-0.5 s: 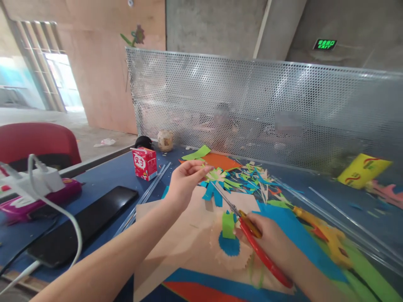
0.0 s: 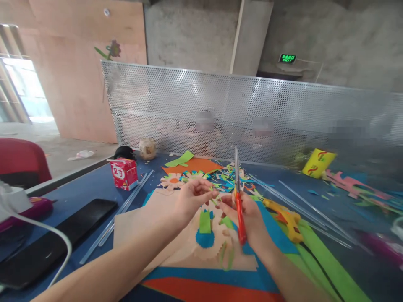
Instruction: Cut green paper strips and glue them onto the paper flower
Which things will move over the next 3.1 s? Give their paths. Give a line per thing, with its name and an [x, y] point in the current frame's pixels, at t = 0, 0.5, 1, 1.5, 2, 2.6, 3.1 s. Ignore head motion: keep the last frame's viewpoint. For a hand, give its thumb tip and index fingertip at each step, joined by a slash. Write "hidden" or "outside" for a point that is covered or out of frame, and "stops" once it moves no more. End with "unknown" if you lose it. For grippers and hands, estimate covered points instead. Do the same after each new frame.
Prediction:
red and yellow scissors: [238, 195] [248, 184] [250, 184] [252, 183] [230, 195] [233, 194] [233, 202]
small green paper strip: [213, 196] [229, 184] [230, 184] [223, 192] [215, 202] [212, 200] [214, 205]
left hand: [222, 193]/[213, 187] [233, 181]/[228, 175] [233, 178]/[232, 177] [238, 167]/[238, 166] [216, 202]/[215, 203] [210, 200]/[213, 202] [220, 207]/[218, 210]
right hand: [217, 202]/[224, 200] [234, 181]/[233, 182] [238, 181]/[237, 183] [240, 181]/[239, 184] [219, 197]/[219, 200] [218, 196]/[218, 198] [215, 204]/[224, 207]

